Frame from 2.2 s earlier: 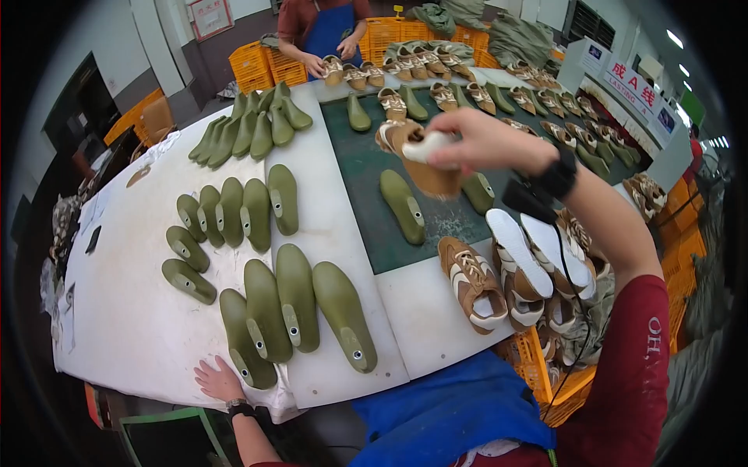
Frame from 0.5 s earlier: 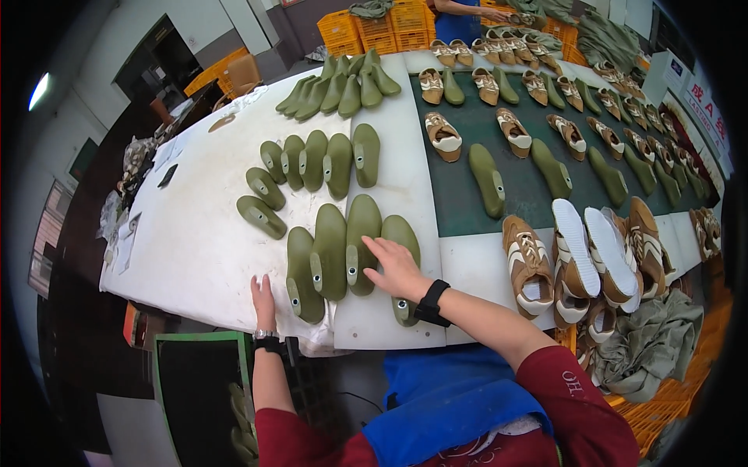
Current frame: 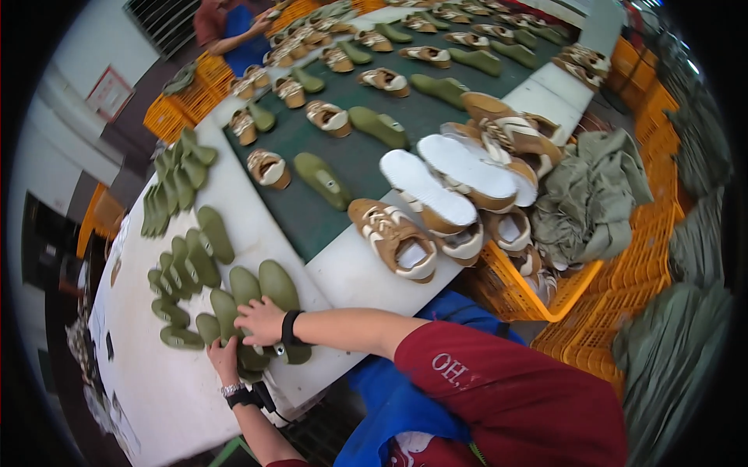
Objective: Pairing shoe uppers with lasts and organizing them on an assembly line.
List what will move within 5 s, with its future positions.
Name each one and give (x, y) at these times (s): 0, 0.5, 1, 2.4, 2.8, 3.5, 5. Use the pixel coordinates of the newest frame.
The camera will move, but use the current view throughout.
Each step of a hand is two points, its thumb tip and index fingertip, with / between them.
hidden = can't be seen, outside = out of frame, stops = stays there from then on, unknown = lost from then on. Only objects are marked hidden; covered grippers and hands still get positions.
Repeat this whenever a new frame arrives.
green shoe last: (284, 306) (326, 284) (337, 281) stops
green shoe last: (250, 301) (291, 285) (306, 282) stops
green shoe last: (231, 323) (266, 306) (276, 298) (270, 295) stops
green shoe last: (214, 337) (246, 319) (256, 315) (245, 304) stops
left hand: (233, 338)/(223, 338) (255, 324)/(252, 326) (265, 308)/(254, 312) (242, 318)/(231, 316) (240, 320)/(229, 319) (241, 319)/(234, 318) (238, 371)/(224, 370)
right hand: (248, 344)/(240, 327) (290, 319)/(282, 305) (309, 308)/(299, 294) (287, 317)/(279, 304) (287, 318)/(277, 305) (286, 317)/(278, 304) (304, 313)/(294, 299)

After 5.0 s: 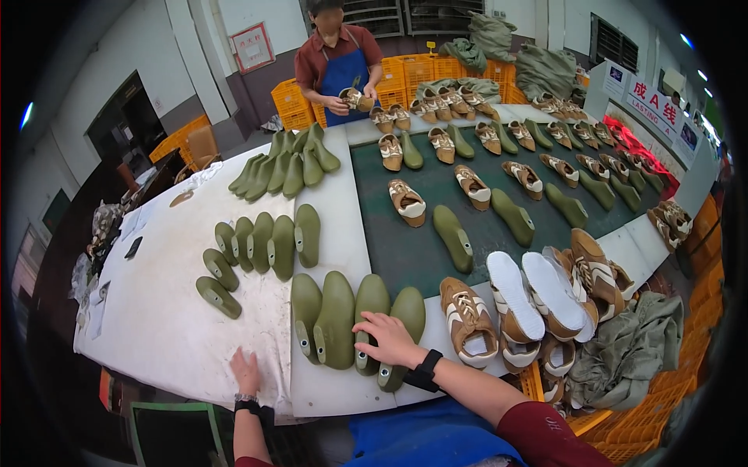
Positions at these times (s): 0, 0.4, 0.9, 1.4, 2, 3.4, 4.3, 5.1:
brown and white shoe upper: (514, 297) (514, 297) (514, 297) (514, 297) (514, 297) (517, 294) (496, 313) (479, 304)
green shoe last: (402, 334) (402, 334) (402, 334) (412, 326) (399, 259) (407, 251) stops
left hand: (255, 355)/(241, 345) (239, 361)/(226, 361) stops
right hand: (361, 345)/(359, 330) (362, 346)/(360, 329) (362, 347)/(360, 328) (415, 358)/(413, 331) (409, 275)/(413, 251) (517, 347)/(532, 324) (511, 322)/(513, 309) (487, 345)/(492, 327)

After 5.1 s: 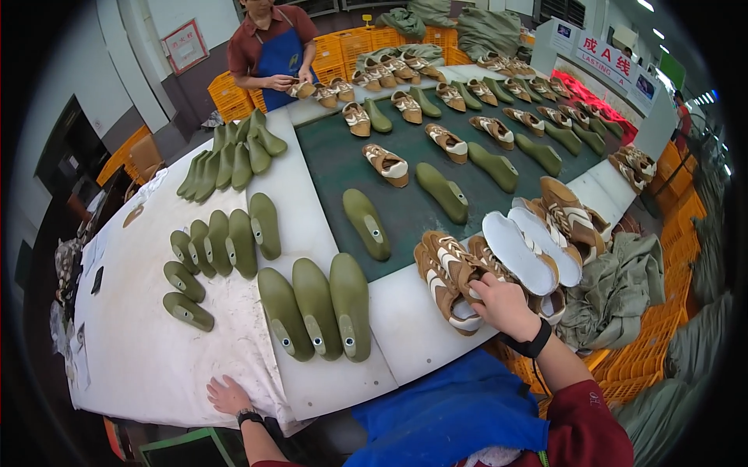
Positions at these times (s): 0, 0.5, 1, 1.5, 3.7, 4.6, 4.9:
brown and white shoe upper: (459, 266) (459, 265) (470, 246) (331, 189) (350, 170) stops
green shoe last: (349, 306) (349, 306) (349, 306) (349, 306) (359, 292) (375, 296) (381, 290)
green shoe last: (317, 308) (317, 308) (317, 308) (317, 308) (321, 292) (340, 294) (343, 292)
green shoe last: (285, 313) (285, 313) (285, 313) (285, 313) (285, 313) (310, 306) (311, 304)
left hand: (224, 378)/(212, 381) (224, 378)/(212, 380) (226, 381)/(213, 382) (230, 384)/(215, 384) (230, 371)/(214, 374) (310, 316)/(294, 304) (206, 307)/(186, 301)
right hand: (476, 307)/(476, 287) (479, 307)/(477, 286) (526, 244)/(514, 224) (332, 191)/(335, 191) (322, 342)/(316, 325) (337, 331)/(332, 316) (338, 335)/(334, 320)

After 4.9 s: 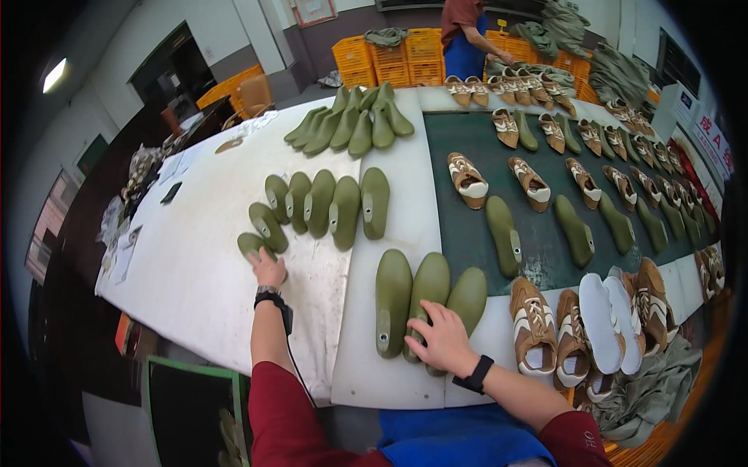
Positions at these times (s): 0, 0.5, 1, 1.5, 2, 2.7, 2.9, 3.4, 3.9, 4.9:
green shoe last: (255, 249) (289, 293) (362, 302) stops
green shoe last: (268, 226) (268, 226) (268, 226) (266, 223) (308, 294) (328, 307) stops
green shoe last: (374, 203) (374, 203) (374, 203) (374, 203) (374, 203) (374, 203) (374, 203) (393, 199) (405, 202) (405, 202)
green shoe last: (345, 211) (345, 211) (345, 211) (345, 211) (345, 211) (345, 211) (345, 211) (367, 202) (376, 204) (376, 204)
green shoe last: (319, 202) (319, 202) (319, 202) (319, 202) (319, 202) (319, 202) (319, 202) (319, 202) (316, 203) (349, 210)
green shoe last: (298, 201) (298, 201) (298, 201) (298, 201) (298, 201) (298, 201) (298, 201) (298, 201) (295, 194) (326, 205)
left hand: (280, 260)/(260, 247) (293, 317)/(290, 306) (334, 300)/(323, 271) (273, 237)/(268, 230) (302, 333)/(301, 325) (214, 198)/(209, 183) (298, 206)/(289, 195) (367, 209)/(357, 200) (313, 213)/(300, 214) (288, 222)/(280, 224)

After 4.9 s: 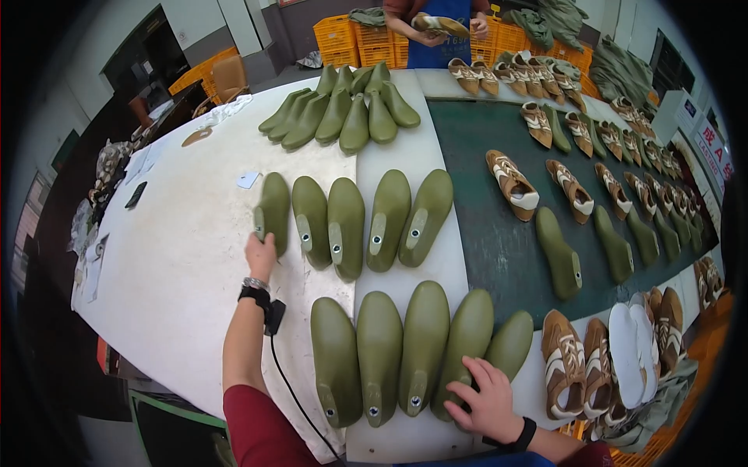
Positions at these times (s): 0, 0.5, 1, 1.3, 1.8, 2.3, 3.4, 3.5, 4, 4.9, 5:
green shoe last: (507, 353) (507, 353) (507, 353) (507, 353) (507, 353) (507, 353) (507, 353) (507, 353) (507, 342) (509, 259) (509, 259)
green shoe last: (272, 212) (292, 226) stops
left hand: (271, 235)/(261, 236) (189, 406)/(191, 369) unknown
right hand: (451, 404)/(454, 388) (447, 385)/(452, 369) (442, 386)/(447, 371) (432, 387)/(439, 371) (431, 386)/(437, 369) (434, 388)/(440, 372) (446, 396)/(461, 368) (444, 402)/(458, 372) (506, 396)/(497, 374) (551, 412)/(559, 397) (554, 407)/(561, 394)

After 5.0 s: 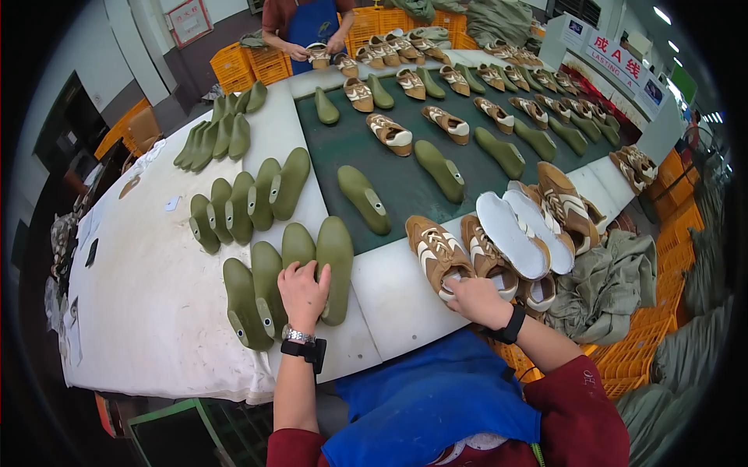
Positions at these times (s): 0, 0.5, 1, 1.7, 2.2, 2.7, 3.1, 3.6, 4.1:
brown and white shoe upper: (439, 257) (365, 199) (330, 164) (325, 155) stops
brown and white shoe upper: (490, 259) (490, 259) (490, 259) (490, 259) (490, 259) (470, 292) (385, 309) stops
brown and white shoe upper: (512, 235) (512, 235) (512, 235) (512, 235) (512, 235) (471, 251) (405, 264) stops
brown and white shoe upper: (541, 230) (541, 230) (541, 230) (541, 230) (536, 233) (482, 235) (424, 265) (412, 269) (414, 259)
brown and white shoe upper: (538, 290) (538, 290) (538, 290) (538, 290) (538, 290) (525, 248) (498, 268) (471, 279) (493, 271)
left hand: (326, 268)/(313, 265) (328, 268)/(316, 265) (333, 267)/(319, 262) (319, 271)/(308, 265) (440, 280)/(433, 249) (464, 258)/(442, 246) (394, 286)/(375, 260) (384, 291)/(379, 261) (392, 286)/(388, 260)
right hand: (451, 304)/(452, 290) (412, 174)/(403, 178) (336, 161)/(340, 161) (341, 223)/(332, 210) (566, 250)/(573, 242) (507, 281)/(515, 260) (493, 264)/(506, 241) (469, 285)/(466, 257) (489, 295)/(487, 268)

